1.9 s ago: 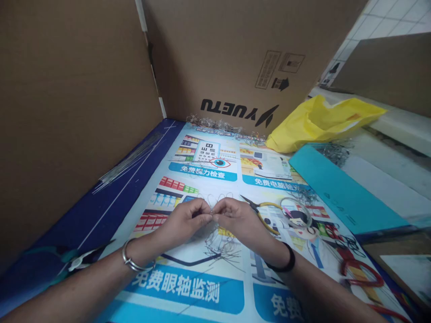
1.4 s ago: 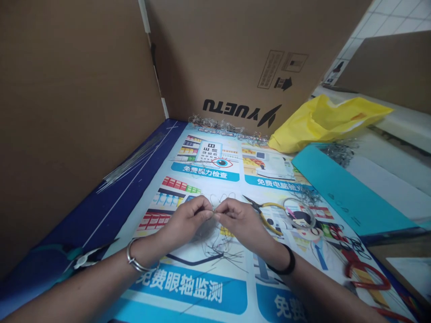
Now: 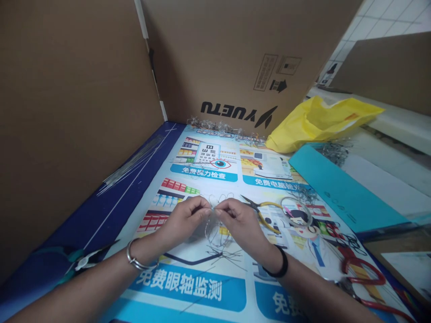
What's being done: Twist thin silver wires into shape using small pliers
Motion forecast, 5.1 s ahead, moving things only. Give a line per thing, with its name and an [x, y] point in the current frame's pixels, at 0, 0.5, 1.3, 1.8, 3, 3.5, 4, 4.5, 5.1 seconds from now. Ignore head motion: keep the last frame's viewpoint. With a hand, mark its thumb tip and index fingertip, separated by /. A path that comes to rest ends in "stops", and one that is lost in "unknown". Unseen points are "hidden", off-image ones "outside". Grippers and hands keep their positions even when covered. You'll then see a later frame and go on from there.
left hand: [210, 210]/[209, 216] [208, 209]/[210, 214] [206, 212]/[202, 225] [210, 213]/[209, 219] [207, 217]/[209, 226] [209, 210]/[204, 217] [213, 214]/[207, 222] [206, 215]/[212, 221] [210, 208]/[205, 214]
right hand: [218, 211]/[216, 214] [217, 212]/[216, 216] [219, 217]/[214, 223] [218, 211]/[217, 215] [218, 214]/[217, 223] [226, 204]/[223, 205] [219, 210]/[218, 214] [219, 211]/[220, 218] [227, 204]/[225, 209]

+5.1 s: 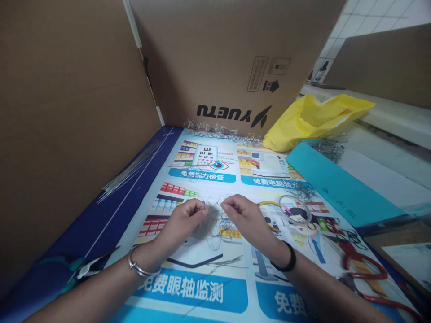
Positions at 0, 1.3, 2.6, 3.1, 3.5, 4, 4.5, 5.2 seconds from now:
bent thin silver wire piece: [213, 222] [213, 227] [211, 231] [212, 231] [212, 225] [213, 222] [210, 221] [205, 223]
yellow-handled needle-nose pliers: [263, 207] [263, 207] [263, 207] [263, 207] [263, 207] [263, 207] [257, 206] [252, 206]
left hand: [208, 210]/[204, 216] [207, 211]/[209, 216] [204, 215]/[205, 226] [204, 215]/[209, 222] [208, 211]/[208, 211] [209, 210]/[209, 210] [204, 205]/[202, 212] [197, 204]/[196, 210]
right hand: [225, 205]/[223, 210] [216, 213]/[213, 217] [217, 217]/[215, 222] [219, 218]/[215, 222] [217, 212]/[216, 216] [234, 197]/[230, 201] [255, 215]/[253, 204] [261, 211]/[254, 203]

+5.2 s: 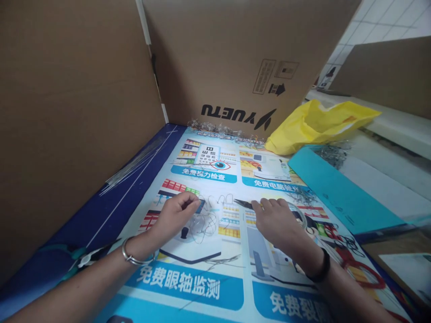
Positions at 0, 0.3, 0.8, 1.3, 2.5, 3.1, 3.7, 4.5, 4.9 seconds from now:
yellow-handled needle-nose pliers: [253, 207] [253, 204] [252, 204] [252, 203] [261, 205] [268, 212] [257, 208] [233, 216] [232, 215]
left hand: [200, 201]/[198, 207] [201, 204]/[200, 210] [194, 197]/[194, 201] [199, 202]/[199, 208] [202, 206]/[201, 211] [202, 206]/[201, 212] [203, 208]/[203, 213] [204, 209]/[204, 215] [206, 211]/[203, 217]
right hand: [262, 213]/[255, 205] [257, 208]/[257, 206] [250, 205]/[257, 209] [248, 205]/[255, 207] [258, 208]/[265, 208] [265, 213]/[275, 216] [251, 208]/[260, 212] [228, 221]/[238, 215] [228, 219]/[236, 212]

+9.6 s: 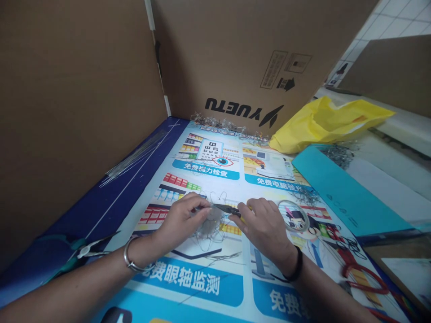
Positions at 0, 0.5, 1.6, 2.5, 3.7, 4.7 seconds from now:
yellow-handled needle-nose pliers: [236, 212] [234, 216] [233, 217] [232, 217] [230, 215] [226, 211]
left hand: [209, 208]/[212, 212] [205, 202]/[205, 209] [205, 205]/[205, 211] [205, 205]/[207, 208] [205, 206]/[208, 210] [202, 203]/[204, 207]
right hand: [233, 215]/[241, 211] [232, 220]/[239, 214] [231, 220]/[239, 219] [239, 221]/[240, 221] [246, 220]/[241, 218] [248, 220]/[243, 220]

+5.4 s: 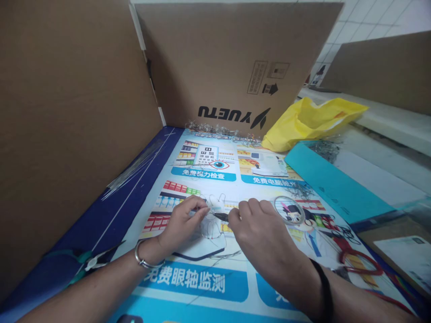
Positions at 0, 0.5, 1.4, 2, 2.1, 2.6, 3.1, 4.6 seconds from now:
left hand: [207, 207]/[208, 213] [208, 209]/[207, 213] [208, 208]/[209, 212] [205, 216]/[213, 216] [205, 219]/[215, 218] [205, 213]/[210, 216] [204, 212]/[209, 215] [200, 215]/[210, 216]
right hand: [244, 222]/[240, 223] [237, 224]/[241, 221] [230, 222]/[236, 221] [230, 222]/[237, 220] [230, 223]/[236, 219] [230, 221]/[237, 217] [235, 220]/[238, 212] [241, 215]/[233, 207]

